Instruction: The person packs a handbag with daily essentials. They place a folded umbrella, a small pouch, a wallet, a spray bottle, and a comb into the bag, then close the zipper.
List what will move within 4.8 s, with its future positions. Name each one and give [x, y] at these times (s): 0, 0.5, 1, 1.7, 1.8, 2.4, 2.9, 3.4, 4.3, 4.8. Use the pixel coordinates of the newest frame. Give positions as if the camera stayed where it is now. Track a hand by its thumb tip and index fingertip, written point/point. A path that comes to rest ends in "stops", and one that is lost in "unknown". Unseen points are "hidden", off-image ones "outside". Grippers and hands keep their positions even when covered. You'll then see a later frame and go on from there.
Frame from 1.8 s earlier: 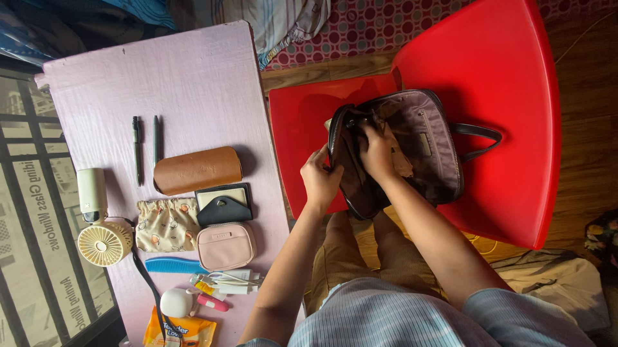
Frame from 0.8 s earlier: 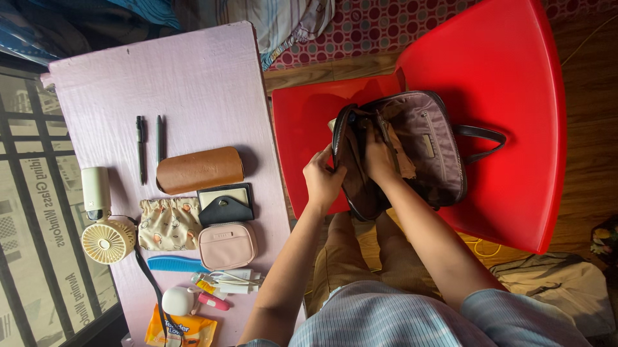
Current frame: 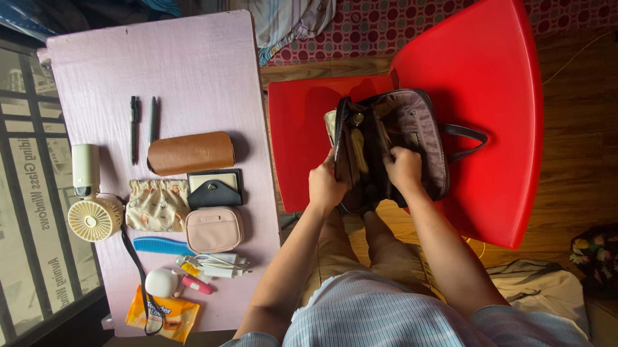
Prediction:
cream patterned handbag with mauve lining: [388, 149] [383, 145] [372, 152] stops
black and cream wallet: [214, 188] [214, 188] [214, 188] [214, 188] [214, 188] [212, 190] [214, 185] [209, 180] [212, 225] [226, 193]
small pink zip pouch: [214, 229] [214, 229] [214, 229] [214, 229] [214, 229] [214, 229] [214, 229] [214, 229] [214, 229] [202, 226]
left hand: [340, 177]/[332, 144] [350, 170]/[329, 146] [287, 178]/[282, 172] [192, 231]/[190, 225] [181, 234]/[178, 228] [166, 241]/[159, 236] [166, 243]/[161, 239] [184, 228]/[180, 222] [213, 239]/[192, 225] [188, 231]/[164, 222]
right hand: [384, 156]/[389, 155] [383, 149]/[383, 147] [326, 155]/[325, 154] [240, 206]/[241, 203] [237, 204]/[237, 197] [218, 198]/[213, 181] [219, 187]/[217, 182] [209, 182]/[200, 150] [209, 204]/[194, 180] [232, 199]/[225, 187]

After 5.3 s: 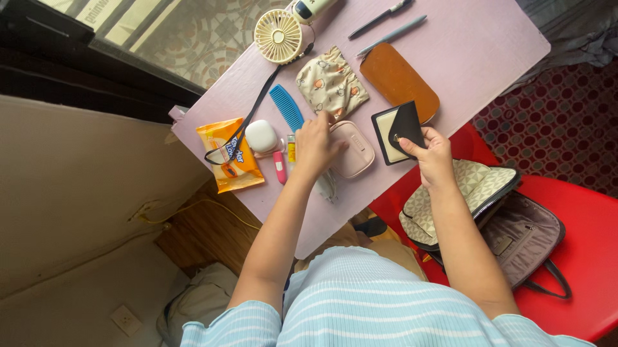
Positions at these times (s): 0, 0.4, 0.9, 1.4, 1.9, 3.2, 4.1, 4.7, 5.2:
cream patterned handbag with mauve lining: [485, 220] [485, 220] [485, 220] [496, 206] [479, 211] [476, 211] [481, 210] [490, 220] [495, 218]
black and cream wallet: [399, 133] [408, 144] [435, 162] [480, 221] [480, 239] [476, 232] [509, 221] [582, 213] [523, 225]
small pink zip pouch: [350, 148] [365, 144] [366, 127] stops
left hand: [346, 145]/[332, 122] [364, 132]/[358, 115] [430, 148]/[424, 146] [477, 197]/[476, 203] [484, 217]/[475, 211] [472, 210]/[474, 217] [503, 198]/[504, 208] [576, 200]/[566, 211] [522, 202]/[520, 210]
right hand: [400, 140]/[407, 132] [409, 151]/[414, 144] [420, 176]/[437, 163] [503, 204]/[500, 204] [491, 186]/[501, 180] [516, 213]/[519, 210] [518, 207]/[522, 207] [491, 225]/[495, 226] [506, 253]/[498, 247]

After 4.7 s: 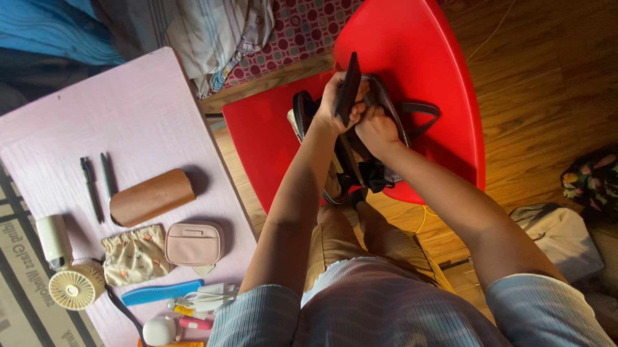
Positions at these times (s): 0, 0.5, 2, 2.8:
cream patterned handbag with mauve lining: [352, 137] [353, 132] [354, 122] [344, 124]
black and cream wallet: [349, 89] [358, 122] [418, 131] [380, 120]
left hand: [350, 69]/[353, 88] [344, 105]/[356, 103] [380, 135]/[372, 134] [367, 136]/[363, 140]
right hand: [369, 126]/[371, 122] [383, 146]/[380, 144] [413, 145]/[431, 138] [383, 136]/[393, 126]

